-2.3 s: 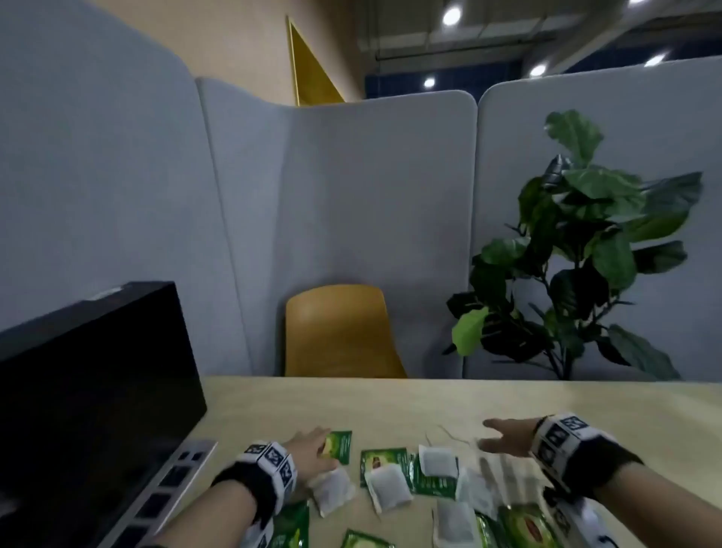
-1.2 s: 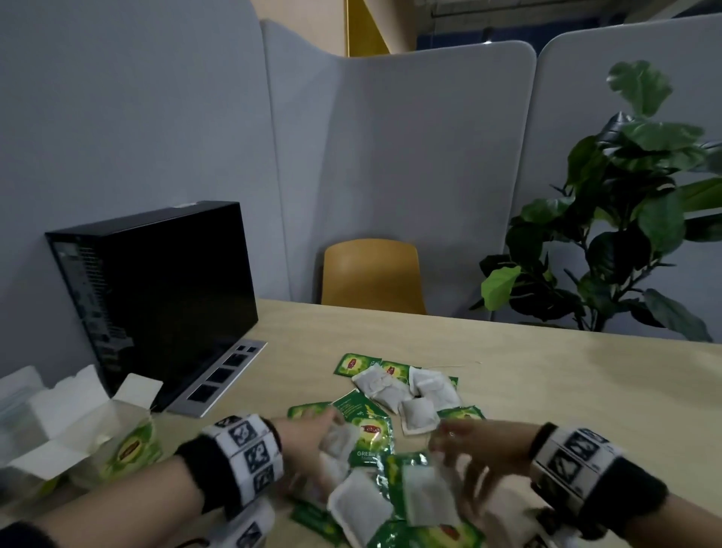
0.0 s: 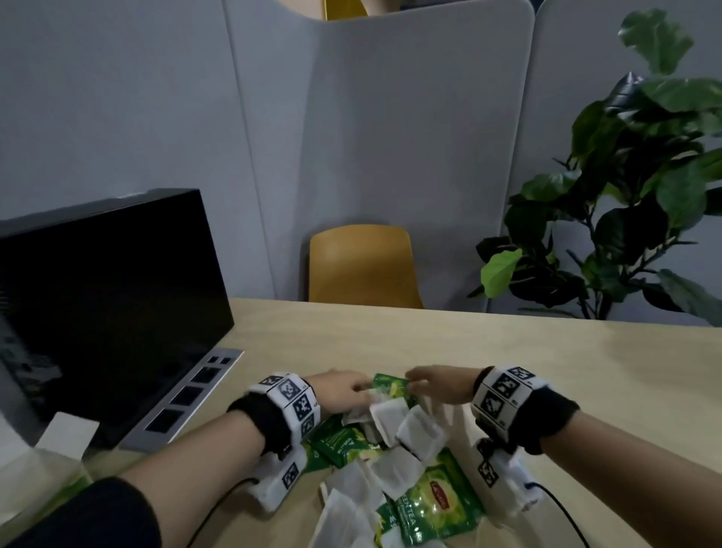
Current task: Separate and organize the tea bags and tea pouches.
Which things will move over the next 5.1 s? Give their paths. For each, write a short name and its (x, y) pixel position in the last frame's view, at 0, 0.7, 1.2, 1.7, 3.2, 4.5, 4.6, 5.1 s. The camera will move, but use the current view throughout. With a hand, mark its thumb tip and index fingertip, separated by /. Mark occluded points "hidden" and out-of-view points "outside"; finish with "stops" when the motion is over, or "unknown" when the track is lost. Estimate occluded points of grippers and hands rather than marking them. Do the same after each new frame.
green tea pouch: hidden hidden (453, 509) (453, 509) (525, 441) (378, 345) (373, 347) (362, 366)
green tea pouch: hidden hidden hidden hidden hidden (351, 393) (342, 402) (347, 433)
white tea bag: hidden (406, 478) (406, 478) hidden (569, 489) (394, 392) (390, 396) (382, 411)
white tea bag: (352, 486) (352, 486) outside (368, 526) outside (309, 411) (300, 418) hidden
left hand: (380, 393)/(375, 380) (368, 433)/(359, 401) (355, 506)/(363, 466) (384, 515)/(379, 451) outside/(364, 513) (332, 356)/(366, 377) (331, 351)/(365, 378) (352, 391)/(358, 386)
right hand: (406, 383)/(407, 376) (420, 412)/(422, 380) (412, 450)/(413, 412) (404, 446)/(410, 412) (522, 477)/(500, 411) (372, 375)/(377, 342) (367, 378)/(368, 346) (363, 400)/(346, 355)

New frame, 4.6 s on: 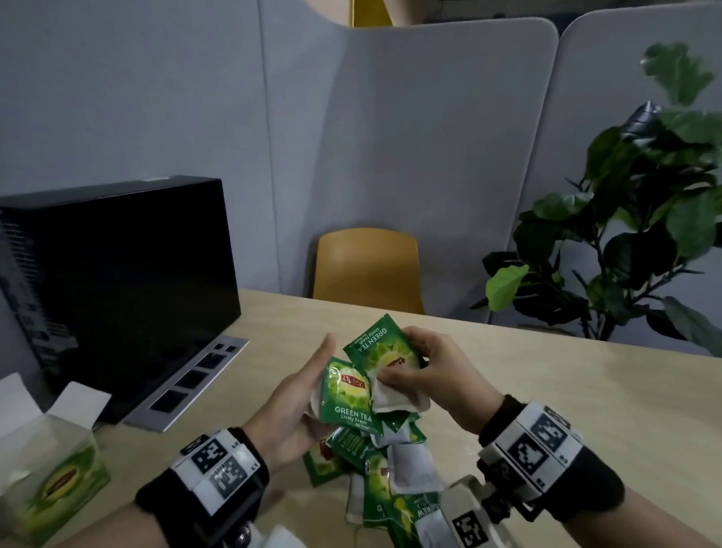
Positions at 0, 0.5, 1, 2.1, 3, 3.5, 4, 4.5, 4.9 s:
green tea pouch: (381, 346) (369, 363) (322, 305) hidden (376, 350) stops
green tea pouch: (347, 395) (350, 427) (308, 340) hidden (313, 372) stops
green tea pouch: outside outside outside outside outside outside outside outside (448, 434)
white tea bag: (398, 392) (391, 405) (423, 341) (367, 334) (547, 397) stops
white tea bag: outside outside outside outside outside outside outside outside (325, 453)
white tea bag: (455, 547) (455, 547) (455, 547) (455, 547) (455, 547) (483, 530) outside (491, 508) (498, 436)
left hand: (342, 345)/(373, 374) (359, 385)/(364, 382) (314, 314)/(311, 312) (351, 311)/(355, 297) (370, 412)/(375, 376) (357, 401)/(346, 400) outside/(429, 521) outside (348, 393)/(348, 397)
right hand: (375, 374)/(377, 344) (370, 395)/(356, 350) (412, 333)/(414, 312) (354, 328)/(361, 305) (450, 423)/(444, 410) (460, 527)/(468, 512) outside outside (458, 438)/(447, 419)

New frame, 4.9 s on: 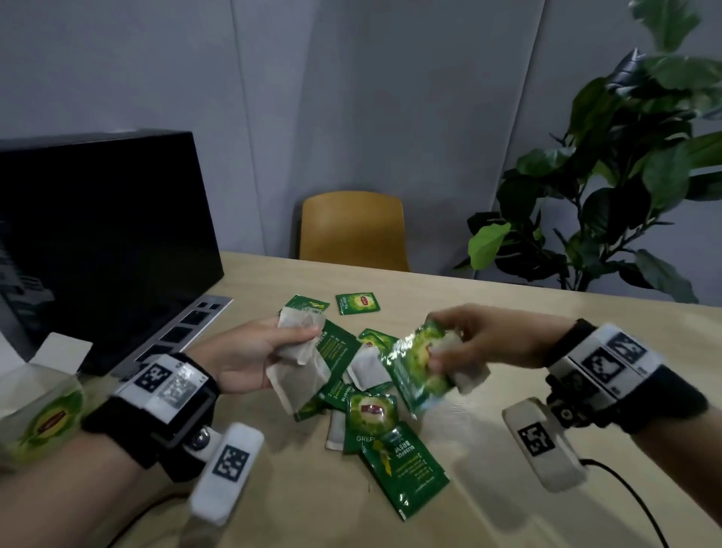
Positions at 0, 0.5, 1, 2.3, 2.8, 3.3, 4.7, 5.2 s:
green tea pouch: (417, 366) (401, 496) (426, 523) (350, 325) (353, 257) (331, 314) stops
white tea bag: (298, 379) (310, 399) (311, 400) (298, 373) (262, 334) (241, 321) (378, 288) (451, 277)
white tea bag: (463, 364) hidden hidden (389, 361) (377, 285) (374, 316) hidden hidden
left hand: (323, 332)/(325, 338) (321, 366)/(334, 357) (322, 366)/(339, 343) (335, 333)/(331, 322) (267, 300)/(283, 298) (260, 299)/(265, 303) (367, 309)/(369, 275) (368, 310)/(384, 299)
right hand: (425, 367)/(417, 353) (415, 491)/(366, 442) (457, 538)/(402, 483) (344, 339)/(348, 305) (348, 264)/(356, 266) (347, 300)/(358, 285) (363, 296)/(367, 280) (441, 303)/(440, 279)

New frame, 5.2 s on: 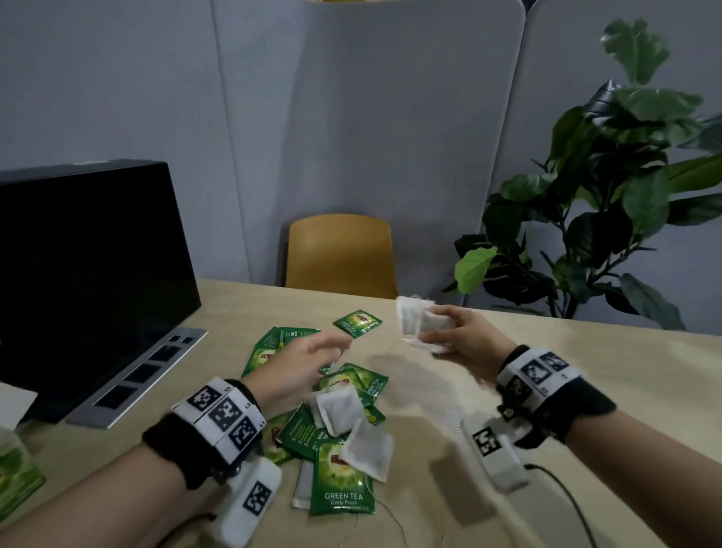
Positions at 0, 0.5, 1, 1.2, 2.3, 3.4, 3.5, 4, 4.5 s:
green tea pouch: hidden hidden hidden (349, 428) (420, 423) (417, 547) outside (411, 507) (320, 384)
green tea pouch: hidden hidden hidden hidden (372, 392) (351, 418) stops
white tea bag: (422, 321) (456, 359) (494, 402) (494, 402) (494, 402) (494, 402) (494, 402) hidden hidden
white tea bag: (341, 409) (346, 414) (334, 472) (334, 474) (332, 453) (275, 382) (278, 381) (278, 382) (291, 357)
white tea bag: (368, 449) (368, 449) (368, 449) (368, 449) (368, 449) outside outside (368, 521) hidden
left hand: (341, 349)/(359, 337) (337, 438)/(352, 382) (316, 471)/(332, 411) (319, 484)/(335, 411) (342, 433)/(337, 437) (272, 371)/(289, 360) (275, 382)/(288, 363) (279, 390)/(301, 368) (334, 402)/(329, 360)
right hand: (419, 339)/(419, 313) (371, 370)/(369, 357) (347, 430)/(340, 403) (345, 458)/(333, 401) (387, 401)/(399, 393) (386, 529)/(377, 500) outside/(368, 503) (388, 506)/(365, 468) (333, 337)/(322, 340)

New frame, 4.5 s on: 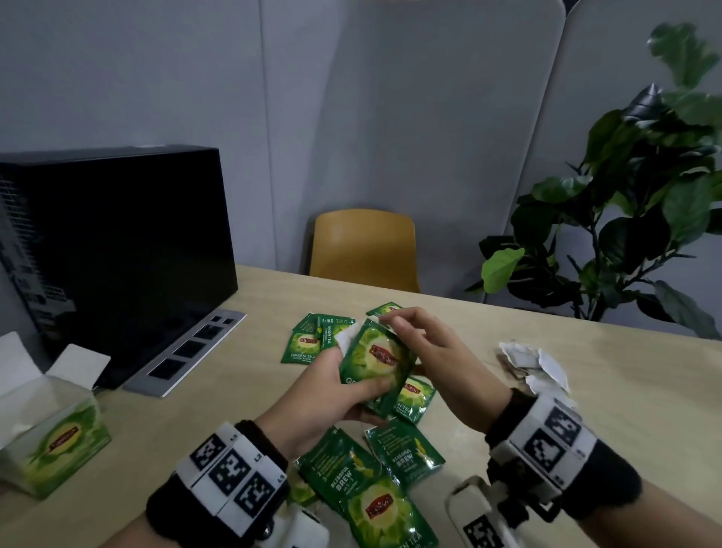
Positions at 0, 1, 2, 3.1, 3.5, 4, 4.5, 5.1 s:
green tea pouch: (388, 515) (388, 515) (388, 515) (388, 515) (388, 515) (388, 515) (320, 469) (361, 375)
green tea pouch: (376, 364) (333, 360) (323, 456) (324, 352) (312, 331) (295, 331) hidden hidden
green tea pouch: (413, 397) (413, 397) (413, 397) (413, 397) (406, 389) (370, 365) (352, 390) (414, 357)
green tea pouch: (404, 450) (404, 450) (430, 430) (360, 358) (338, 331) (309, 333) hidden hidden
green tea pouch: (336, 466) (336, 466) (310, 478) hidden hidden hidden hidden hidden
green tea pouch: (299, 476) (299, 476) (360, 462) hidden hidden hidden hidden hidden
white tea bag: (347, 337) (536, 360) hidden hidden hidden hidden hidden hidden
white tea bag: (342, 542) (342, 542) (342, 542) (342, 542) (342, 542) (342, 542) (392, 473) (457, 385)
left hand: (389, 381)/(382, 342) (326, 359)/(333, 350) (348, 467)/(347, 441) (352, 357)/(347, 341) (328, 328)/(326, 328) (304, 326)/(281, 302) (332, 458)/(332, 415) (369, 354)/(376, 359)
right hand: (390, 319)/(377, 322) (528, 340)/(534, 338) (415, 427)/(419, 409) (353, 327)/(366, 327) (400, 410)/(381, 371) (374, 371)/(375, 357) (348, 396)/(356, 376) (414, 346)/(415, 344)

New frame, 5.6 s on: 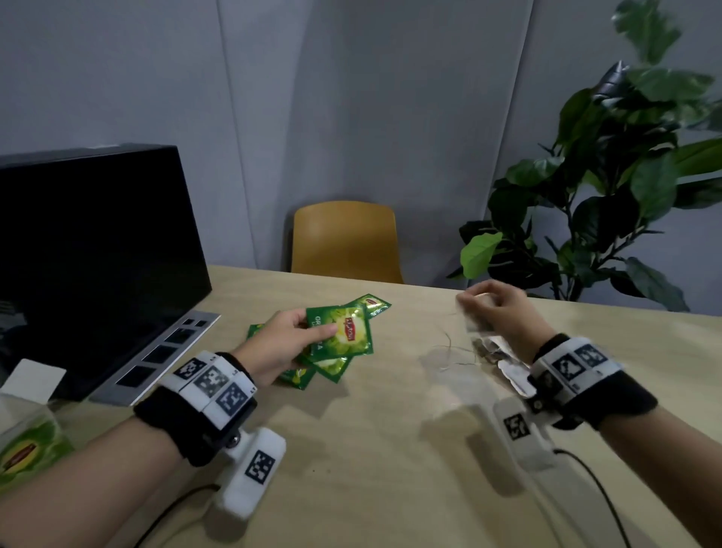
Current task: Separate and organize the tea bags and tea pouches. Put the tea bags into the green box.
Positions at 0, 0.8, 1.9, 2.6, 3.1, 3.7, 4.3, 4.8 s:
green Lipton tea box: (25, 446) (25, 446) (141, 348) (145, 315) (167, 330) (257, 354) (245, 358) (245, 358)
green tea pouch: (372, 304) (372, 304) (372, 304) (329, 336) (353, 371) (401, 439) (413, 453) (411, 424)
green tea pouch: (340, 330) (278, 375) (278, 375) (278, 375) (281, 446) outside stops
left hand: (336, 329)/(336, 322) (244, 319)/(224, 278) (136, 368)/(122, 300) (139, 328)/(114, 287) (162, 342)/(133, 302) (247, 381)/(220, 313) outside/(358, 520) (324, 436)/(337, 396)
right hand: (456, 298)/(465, 301) (324, 317)/(332, 306) (179, 332)/(185, 339) (279, 317)/(302, 308) (253, 422)/(239, 382) (363, 407)/(349, 391) (419, 468)/(392, 419) (416, 422)/(420, 397)

